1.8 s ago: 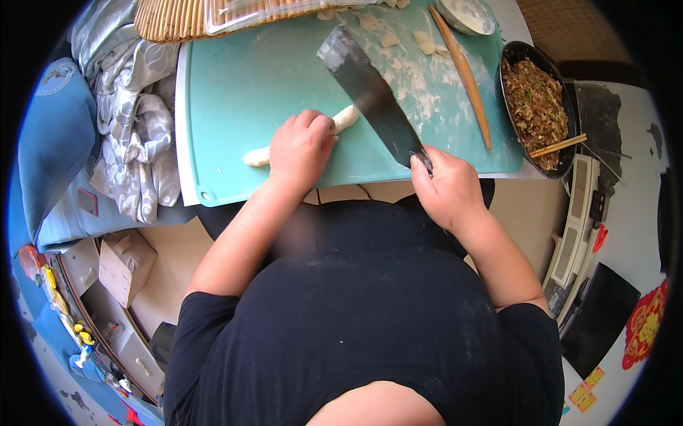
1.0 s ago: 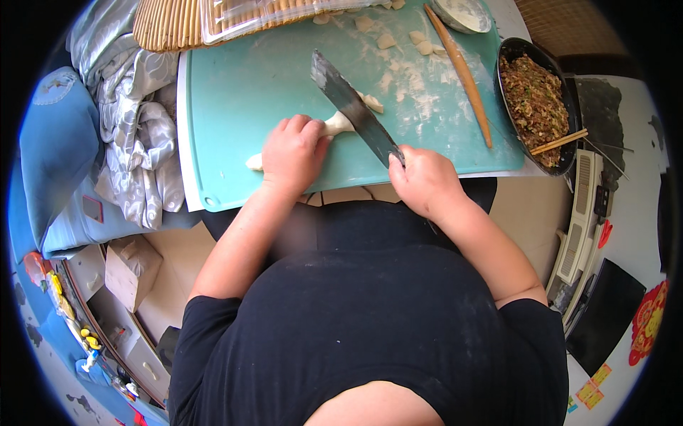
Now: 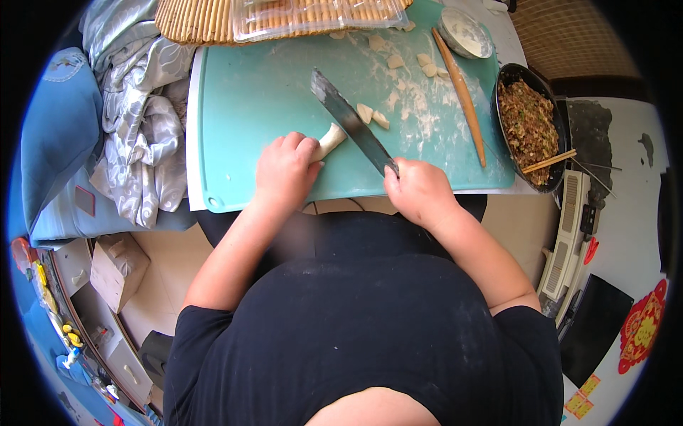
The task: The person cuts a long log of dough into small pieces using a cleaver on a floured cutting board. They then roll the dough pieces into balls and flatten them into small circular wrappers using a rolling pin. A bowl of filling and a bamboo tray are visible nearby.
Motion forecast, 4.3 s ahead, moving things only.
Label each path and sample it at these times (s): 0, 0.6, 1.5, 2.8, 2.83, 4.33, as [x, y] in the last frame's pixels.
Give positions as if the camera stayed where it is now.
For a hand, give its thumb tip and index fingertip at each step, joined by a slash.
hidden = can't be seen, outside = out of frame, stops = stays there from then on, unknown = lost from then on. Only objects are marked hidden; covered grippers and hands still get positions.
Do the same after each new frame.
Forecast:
steel cleaver with wooden handle: [352, 120] [346, 133] [331, 122] [313, 133] [313, 131] [292, 158]
long dough log: [312, 152] [316, 157] [301, 145] [297, 161] [297, 159] hidden
left hand: [314, 165]/[313, 148] [320, 170]/[321, 154] [302, 144]/[296, 138] [301, 168]/[295, 157] [299, 166]/[292, 156] [298, 192]/[298, 187]
right hand: [389, 170]/[396, 176] [387, 188]/[391, 186] [374, 172]/[382, 176] [354, 178]/[365, 182] [356, 177]/[366, 181] [372, 201]/[348, 188]

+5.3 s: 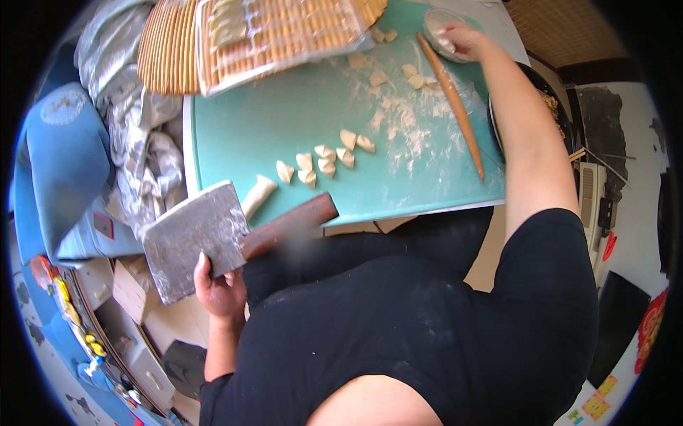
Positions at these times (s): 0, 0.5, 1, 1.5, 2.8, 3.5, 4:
steel cleaver with wooden handle: [213, 236] [199, 257] [201, 256] [204, 254] [381, 108] [305, 157] [308, 151]
long dough log: [256, 197] [256, 197] [256, 197] [256, 197] [287, 167] [290, 177] [288, 174]
left hand: [197, 255]/[218, 251] [190, 271]/[204, 266] [196, 266]/[209, 262] [200, 264]/[216, 265] [292, 177]/[283, 166] [300, 185]/[299, 175] [289, 185]/[283, 174]
right hand: [434, 35]/[433, 33] [311, 127]/[309, 127] [356, 124]/[355, 90] [355, 88]/[360, 63] [412, 174]/[411, 158] [358, 194]/[364, 191] [355, 187]/[364, 186]

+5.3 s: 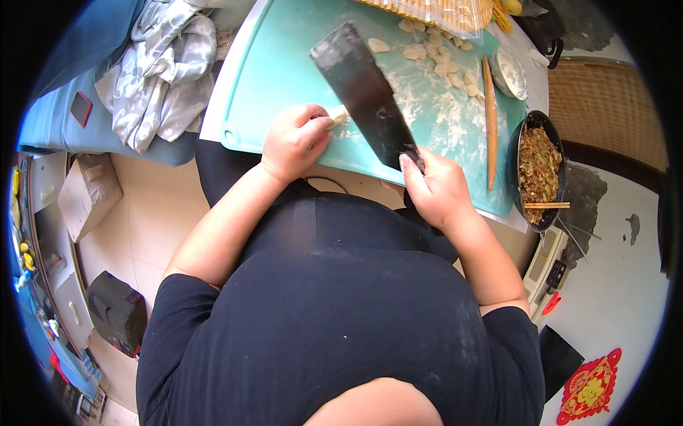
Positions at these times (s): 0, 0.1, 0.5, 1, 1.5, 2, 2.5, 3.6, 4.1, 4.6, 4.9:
steel cleaver with wooden handle: [366, 96] [357, 101] [346, 100] [337, 99] [329, 99] [417, 96] [450, 137] [451, 139] [451, 139] [451, 139] [438, 131]
long dough log: [331, 117] [330, 120] [325, 120] [310, 114] [308, 116] hidden hidden hidden hidden hidden hidden
left hand: [325, 132]/[330, 123] [325, 132]/[330, 123] [323, 130]/[324, 118] [310, 117]/[303, 112] [309, 122]/[304, 113] [296, 118]/[292, 104] [313, 118]/[312, 95] [312, 93]/[315, 70] [307, 88]/[310, 63] [317, 97]/[316, 70] [373, 125]/[391, 94]
right hand: [404, 161]/[402, 162] [398, 162]/[397, 163] [383, 151]/[390, 157] [386, 157]/[387, 159] [370, 148]/[377, 154] [432, 163]/[428, 165] [464, 197]/[471, 175] [504, 75]/[502, 73] [492, 65]/[491, 62] [341, 108]/[339, 77] [455, 120]/[464, 105]

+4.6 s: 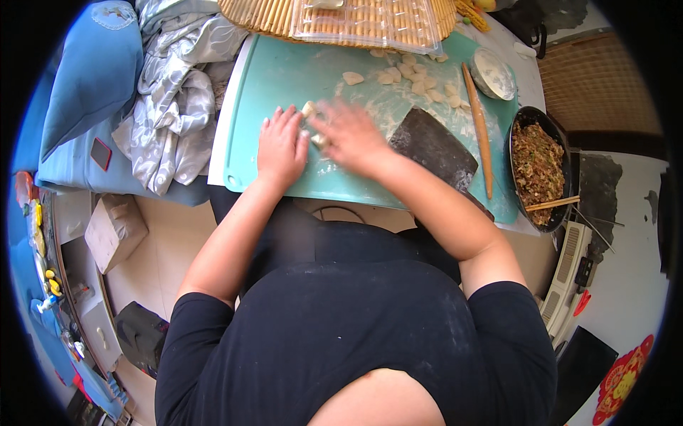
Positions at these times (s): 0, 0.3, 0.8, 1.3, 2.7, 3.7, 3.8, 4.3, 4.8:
steel cleaver with wooden handle: [438, 152] [425, 149] [432, 156] [522, 93] [535, 103] stops
left hand: [305, 137]/[300, 112] [361, 154]/[372, 122] [347, 121]/[359, 96] [351, 126]/[358, 105] [346, 119]/[350, 105] [336, 150]/[337, 133] [333, 151]/[336, 136] [326, 155]/[332, 141] [337, 115]/[327, 94]
right hand: [328, 143]/[321, 115] [438, 136]/[445, 119] [454, 208]/[465, 187] [524, 160]/[538, 144] [508, 78]/[507, 67] [472, 148]/[480, 142] stops

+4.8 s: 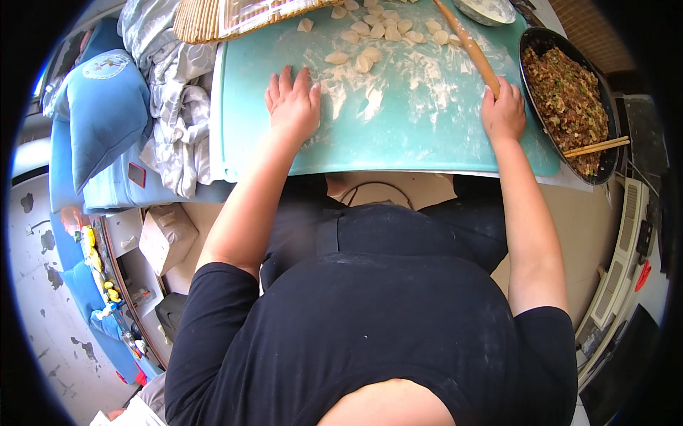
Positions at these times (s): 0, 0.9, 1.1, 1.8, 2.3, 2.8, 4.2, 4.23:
small dough piece: [336, 58] [336, 58] [336, 58] [329, 100] [317, 114] [320, 108] [291, 86] [291, 86]
left hand: [316, 87]/[303, 69] [321, 142]/[319, 107] [317, 89]/[304, 61] [327, 111]/[329, 87] [311, 119]/[309, 103] [321, 118]/[319, 99] [355, 72]/[342, 54] [359, 73]/[348, 57]

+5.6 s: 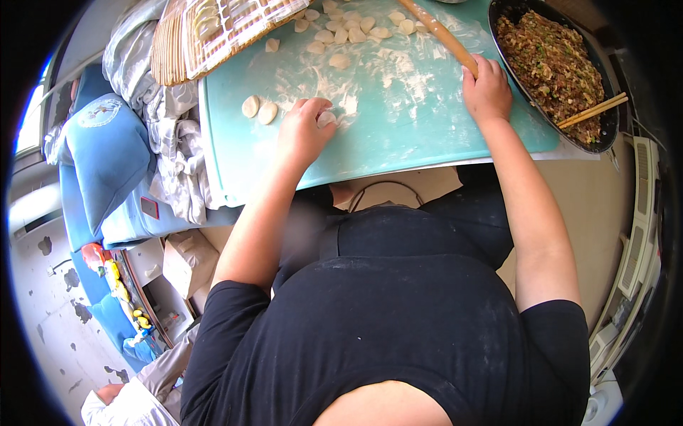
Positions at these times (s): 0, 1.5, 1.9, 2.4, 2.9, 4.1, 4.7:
small dough piece: [326, 118] [277, 104] stops
small dough piece: [339, 61] [339, 61] [345, 79] [330, 111] [313, 121] [323, 114] [323, 112]
left hand: [334, 125]/[329, 105] [289, 107]/[287, 91] [344, 91]/[339, 72] [335, 118]/[330, 103] [323, 127]/[308, 108] [328, 121]/[327, 101] [323, 114]/[320, 101]

